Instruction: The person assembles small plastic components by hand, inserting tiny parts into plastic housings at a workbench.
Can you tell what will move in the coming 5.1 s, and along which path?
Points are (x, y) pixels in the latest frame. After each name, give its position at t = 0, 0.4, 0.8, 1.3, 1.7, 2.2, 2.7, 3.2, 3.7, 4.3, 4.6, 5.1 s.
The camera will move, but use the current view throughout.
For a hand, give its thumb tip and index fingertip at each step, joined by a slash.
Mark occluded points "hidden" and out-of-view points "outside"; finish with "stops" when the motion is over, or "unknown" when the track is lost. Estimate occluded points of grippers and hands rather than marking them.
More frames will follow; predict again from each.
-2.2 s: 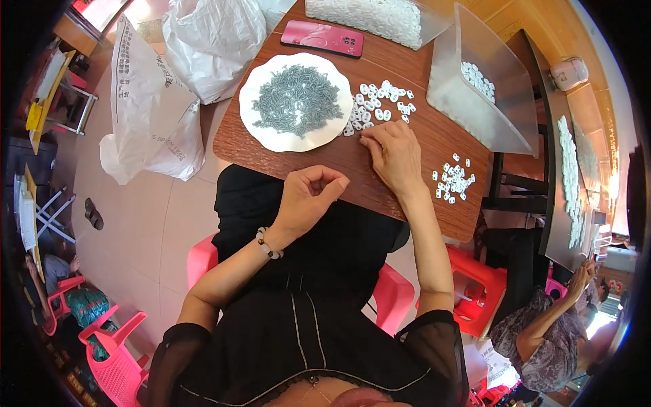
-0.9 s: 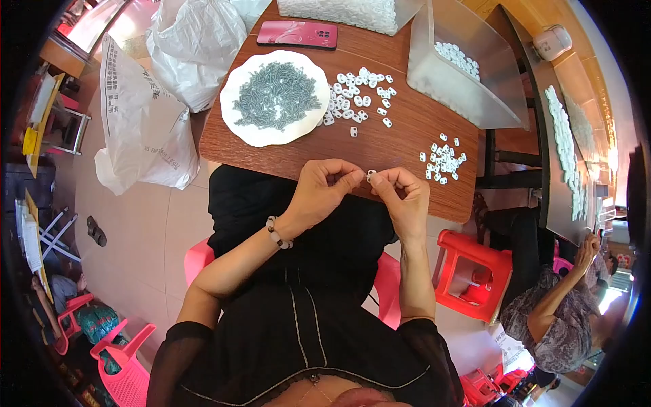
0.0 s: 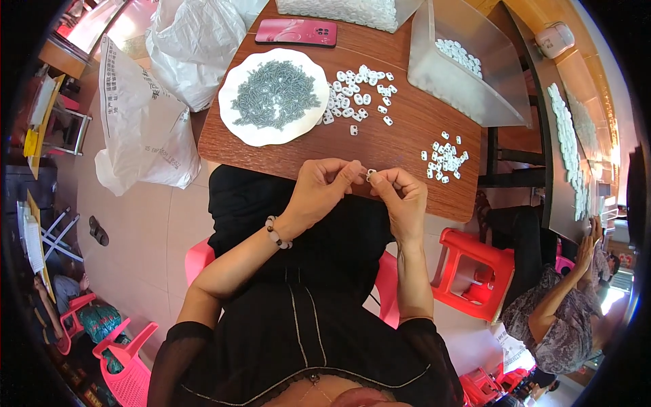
small white plastic insert: (371, 174) (370, 174) (368, 175) (395, 170) (397, 171) (401, 174) (396, 178) stops
white oval plastic housing: hidden hidden hidden hidden hidden (384, 157) (380, 166) stops
tiny metal spring: (364, 171) (364, 174) (364, 176) (387, 167) (389, 169) (395, 170) (388, 174) stops
left hand: (359, 166)/(365, 175) (360, 171)/(361, 176) (359, 171)/(361, 175) (368, 115)/(363, 100) (366, 103)/(359, 94) (382, 151)/(381, 148) (372, 160)/(376, 166) (374, 163)/(377, 169) (374, 164)/(376, 169) (375, 168)/(376, 171) stops
right hand: (374, 177)/(373, 181) (373, 176)/(371, 181) (372, 177)/(370, 181) (400, 173)/(395, 174) (400, 175)/(397, 178) (405, 177)/(400, 178) (398, 179)/(399, 190) stops

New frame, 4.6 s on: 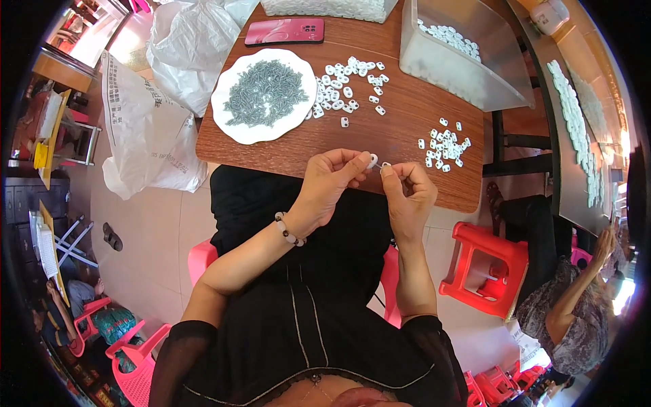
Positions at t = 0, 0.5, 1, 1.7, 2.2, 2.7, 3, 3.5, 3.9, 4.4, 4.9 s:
small white plastic insert: (386, 166) (386, 166) (383, 168) (375, 171) (371, 178) (374, 183) (376, 181) (371, 170) (372, 166) (373, 161) (376, 145)
white oval plastic housing: (372, 161) (373, 161) (375, 165) (372, 165) (371, 171) (374, 176) (376, 173) (362, 157) (357, 156) (358, 146) (345, 146)
left hand: (366, 158)/(369, 162) (370, 159)/(371, 162) (370, 162)/(374, 164) (365, 163)/(369, 164) (363, 166)/(364, 168) (361, 169)/(367, 183) (363, 170)/(373, 181) (357, 158)/(363, 161) (348, 157)/(359, 159) (348, 149)/(361, 149) (336, 146)/(349, 147)
right hand: (387, 167)/(388, 177) (388, 168)/(389, 177) (384, 170)/(385, 177) (379, 174)/(378, 180) (371, 179)/(373, 162) (375, 193)/(367, 163) (376, 191)/(369, 162) (373, 171)/(374, 174) (380, 167)/(376, 170) (380, 162)/(381, 165) (382, 148)/(388, 152)

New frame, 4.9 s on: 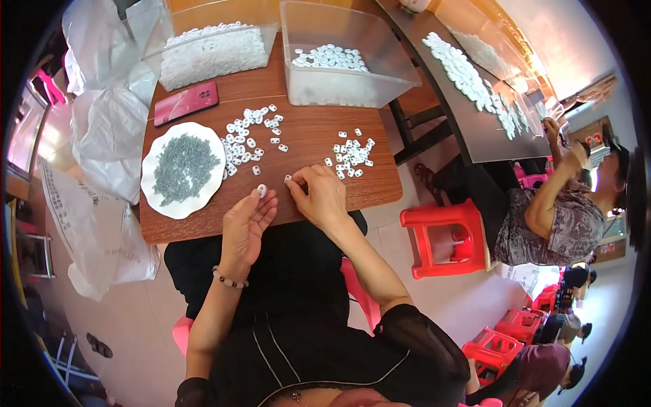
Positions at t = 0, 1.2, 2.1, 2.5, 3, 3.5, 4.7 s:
white oval plastic housing: (261, 190) (258, 194) (272, 203) (278, 204) (279, 206) stops
left hand: (255, 193)/(265, 190) (249, 196)/(260, 193) (263, 202)/(280, 207) (266, 204)/(284, 205) unknown
right hand: (294, 180)/(301, 181) (500, 123)/(502, 122) (312, 196)/(304, 192) (293, 206)/(297, 206) (296, 208)/(300, 206) stops

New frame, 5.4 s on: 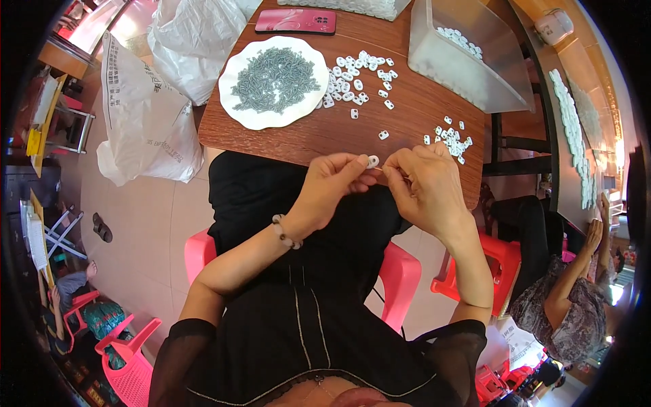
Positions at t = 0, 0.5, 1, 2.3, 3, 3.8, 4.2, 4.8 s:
white oval plastic housing: (372, 162) (369, 128) (372, 134) (343, 126) (344, 127) (347, 131) (341, 130) (353, 134)
thin needle-like pick: (380, 169) (387, 146) (384, 143) (368, 131) (360, 133) (356, 145) (354, 151) (380, 139)
left hand: (364, 160)/(374, 163) (360, 129)/(363, 129) (361, 128)/(373, 135) (333, 121)/(345, 129) (335, 125)/(347, 132) (338, 128)/(350, 134) (335, 129)/(345, 132) (343, 132)/(353, 136)
right hand: (396, 169)/(400, 171) (399, 152)/(401, 154) (395, 148)/(401, 149) (384, 129)/(393, 129) (372, 139)/(374, 132) (369, 142)/(370, 135) (370, 149)/(373, 147) (396, 141)/(402, 139)

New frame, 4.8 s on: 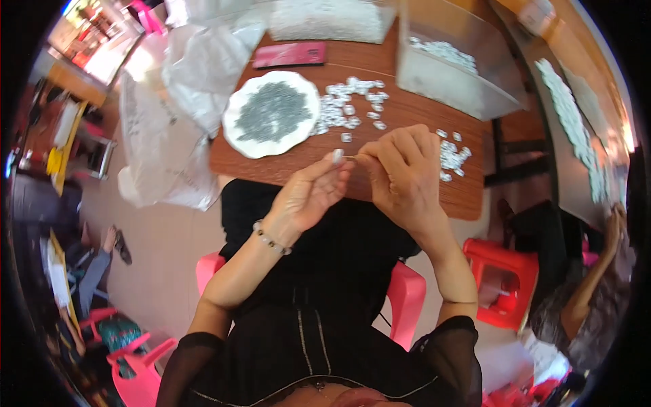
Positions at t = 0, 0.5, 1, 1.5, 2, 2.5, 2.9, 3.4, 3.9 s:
white oval plastic housing: (338, 156) (328, 156) (332, 157) (351, 155) (349, 158) (346, 164) (326, 160) (336, 204) (327, 201)
tiny metal spring: hidden hidden hidden hidden hidden hidden (351, 173) (341, 194) hidden
thin needle-like pick: (354, 157) (574, 155) (575, 154) hidden hidden hidden hidden hidden hidden
left hand: (328, 155)/(339, 158) (322, 155)/(332, 157) (325, 157)/(334, 158) (342, 157)/(353, 155) (338, 162)/(353, 158) (337, 165)/(351, 163) (316, 157)/(327, 159) (334, 193)/(344, 191) (327, 194)/(330, 197)
right hand: (370, 157)/(374, 154) (580, 159)/(579, 163) (581, 156)/(579, 153) (493, 172)/(500, 165) (354, 174)/(360, 172) (354, 173)/(358, 175) (357, 179)/(360, 181) (347, 198)/(351, 197) (370, 163)/(379, 162)

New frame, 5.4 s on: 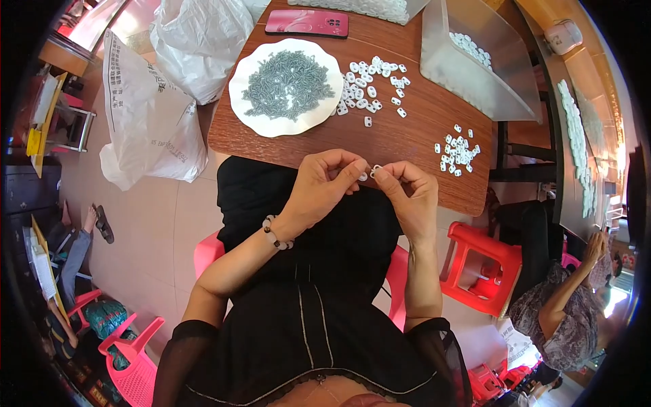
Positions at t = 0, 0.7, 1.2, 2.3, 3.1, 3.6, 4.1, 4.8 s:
small white plastic insert: (376, 170) (375, 173) (371, 174) (368, 174) (378, 175) (372, 177) (371, 188) (369, 186)
tiny metal spring: (369, 170) (368, 173) (365, 175) (364, 175) (372, 171) (366, 173) (365, 185) hidden
left hand: (363, 165)/(367, 169) (363, 171)/(364, 174) (361, 174)/(362, 175) (359, 172)/(362, 174) (354, 170)/(364, 165) (360, 185)/(363, 183) (349, 170)/(357, 175) (354, 176)/(358, 177)
right hand: (380, 173)/(378, 176) (380, 176)/(380, 179) (374, 177)/(376, 178) (372, 176)/(371, 180) (382, 176)/(378, 179) (379, 179)/(372, 183) (375, 189)/(375, 196) (372, 187)/(373, 194)

